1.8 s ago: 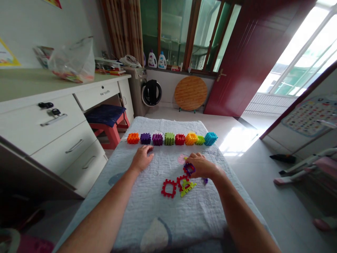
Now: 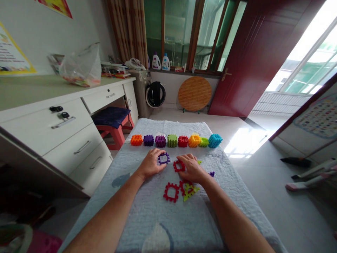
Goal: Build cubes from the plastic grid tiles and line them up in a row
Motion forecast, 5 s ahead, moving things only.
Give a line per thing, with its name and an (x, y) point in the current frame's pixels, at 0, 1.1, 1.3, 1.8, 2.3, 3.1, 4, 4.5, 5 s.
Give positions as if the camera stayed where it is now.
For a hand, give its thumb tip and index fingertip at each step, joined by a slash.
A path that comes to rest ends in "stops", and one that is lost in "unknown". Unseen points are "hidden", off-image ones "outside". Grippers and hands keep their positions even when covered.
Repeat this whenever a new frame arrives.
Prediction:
purple square tile: (164, 159) (149, 137) (149, 137) hidden hidden hidden hidden hidden hidden
red square tile: (180, 166) (180, 162) (182, 163) (182, 164) (182, 164) (178, 163) (172, 166) stops
red square tile: (172, 192) (172, 192) (172, 192) (172, 192) (172, 189) (168, 170) (170, 166) stops
left hand: (165, 165)/(167, 153) (146, 141)/(151, 135) (147, 141)/(151, 134) (168, 199)/(173, 176) (169, 199)/(172, 185) (161, 173)/(167, 163) (166, 171)/(170, 160) stops
right hand: (180, 173)/(176, 159) (182, 160)/(179, 162) (183, 159)/(179, 158) (181, 169)/(180, 159) (182, 169)/(180, 159) (176, 168)/(176, 158) (170, 173)/(170, 161) (173, 171)/(170, 161) (174, 171)/(171, 162)

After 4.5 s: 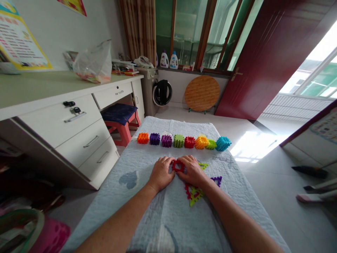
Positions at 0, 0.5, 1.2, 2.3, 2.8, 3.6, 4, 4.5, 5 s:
red square tile: (179, 166) (179, 166) (181, 166) (191, 137) (190, 138) hidden hidden hidden hidden
red square tile: (177, 167) (178, 167) (181, 167) (191, 139) (190, 140) hidden hidden hidden hidden
red square tile: (191, 190) (191, 190) (191, 190) (191, 190) (191, 190) (184, 175) (183, 174) (183, 174) (180, 166)
lime triangle tile: (195, 196) (195, 196) (195, 196) (195, 196) (195, 196) (187, 177) (187, 174) (187, 171) (191, 166)
left hand: (174, 171)/(176, 161) (175, 172)/(177, 162) (175, 171)/(177, 159) (173, 173)/(176, 160) (173, 172)/(176, 161) (174, 172)/(177, 162) (174, 177)/(181, 166) (181, 182)/(184, 173) (181, 170)/(182, 169)
right hand: (179, 172)/(176, 162) (180, 172)/(177, 162) (182, 173)/(178, 161) (192, 141)/(190, 130) (194, 146)/(191, 137) (185, 185)/(181, 174) (185, 181)/(183, 174) (189, 174)/(187, 170) (190, 167)/(186, 162)

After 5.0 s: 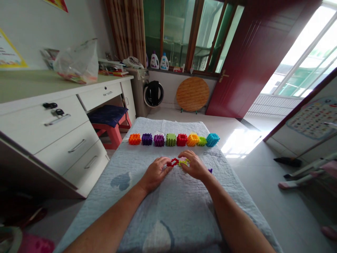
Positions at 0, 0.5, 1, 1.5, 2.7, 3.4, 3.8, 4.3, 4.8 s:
red square tile: (172, 163) (167, 167) (177, 154) (183, 136) hidden hidden hidden hidden hidden
lime triangle tile: (183, 162) (183, 163) (183, 164) (183, 164) (182, 164) (173, 165) (174, 166) (175, 166) (172, 166)
lime triangle tile: (193, 161) (193, 161) (193, 161) (193, 161) hidden (186, 157) (188, 160) (185, 157) (178, 160)
left hand: (173, 167)/(174, 166) (167, 159)/(166, 163) (167, 159)/(167, 159) (166, 162)/(167, 160) (165, 163)/(167, 162) (169, 166)/(168, 160) (173, 171)/(173, 162) (175, 172)/(173, 159) (175, 171)/(172, 156)
right hand: (182, 164)/(178, 159) (167, 174)/(169, 160) (177, 159)/(176, 146) (184, 141)/(183, 134) (184, 170)/(183, 164) (189, 156)/(185, 153) (191, 161)/(185, 158) (185, 159)/(183, 154) (177, 164)/(175, 156)

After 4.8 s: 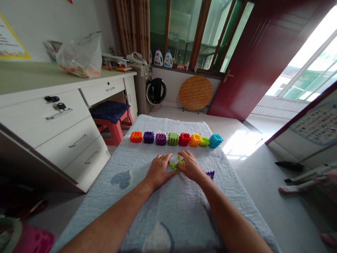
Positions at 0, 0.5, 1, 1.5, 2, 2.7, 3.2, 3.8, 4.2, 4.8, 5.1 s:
lime triangle tile: (174, 167) (176, 169) (173, 168) (172, 166) (172, 164) (166, 158) (167, 157) (169, 158) (169, 157) (181, 148) (207, 139)
lime triangle tile: (180, 160) (181, 165) (174, 166) (174, 165) (173, 163) (169, 157) (169, 157) (171, 157) (170, 156) (183, 148) (208, 139)
left hand: (176, 172)/(173, 156) (174, 171)/(173, 170) (178, 177)/(173, 164) (175, 175)/(174, 162) (168, 168)/(173, 156) (167, 156)/(167, 156) (166, 155)/(165, 155) (167, 156)/(166, 156) (167, 158)/(166, 156) (169, 158)/(167, 152) (171, 161)/(169, 153)
right hand: (179, 165)/(177, 156) (187, 166)/(179, 163) (179, 168)/(175, 167) (176, 168)/(174, 161) (172, 168)/(174, 163) (171, 165)/(174, 168) (171, 166)/(174, 159) (172, 162)/(173, 161) (172, 161)/(174, 162) (187, 155)/(188, 157) (209, 144)/(210, 147)

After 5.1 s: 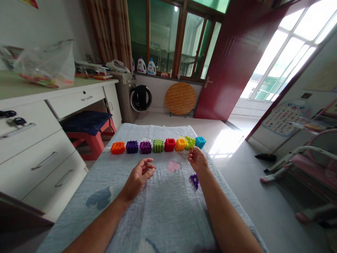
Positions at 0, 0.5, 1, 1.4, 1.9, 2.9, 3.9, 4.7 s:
purple triangle tile: (194, 181) (194, 181) (194, 181) (194, 181) (196, 179) (156, 171) (132, 144) (131, 143)
left hand: (155, 169)/(153, 161) (156, 170)/(155, 163) (156, 171)/(156, 164) (157, 172)/(156, 164) (157, 173)/(157, 167) (152, 175)/(155, 173) (131, 146)/(131, 148) (131, 151)/(132, 156)

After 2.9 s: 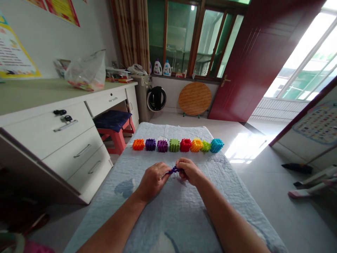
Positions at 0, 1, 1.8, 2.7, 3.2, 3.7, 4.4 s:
purple triangle tile: (174, 170) (151, 142) (151, 142) hidden hidden hidden hidden
turquoise tile stack: (216, 145) (216, 145) (216, 145) (216, 145) (217, 145) (215, 146) (215, 155)
left hand: (170, 173)/(172, 171) (150, 144)/(150, 146) (150, 148)/(151, 153) (161, 159)/(162, 162) stops
right hand: (177, 166)/(178, 165) (178, 165)/(178, 163) (177, 166)/(177, 163) (177, 166)/(176, 163) (221, 131)/(219, 132) (214, 137)/(213, 141) (210, 150)/(215, 146)

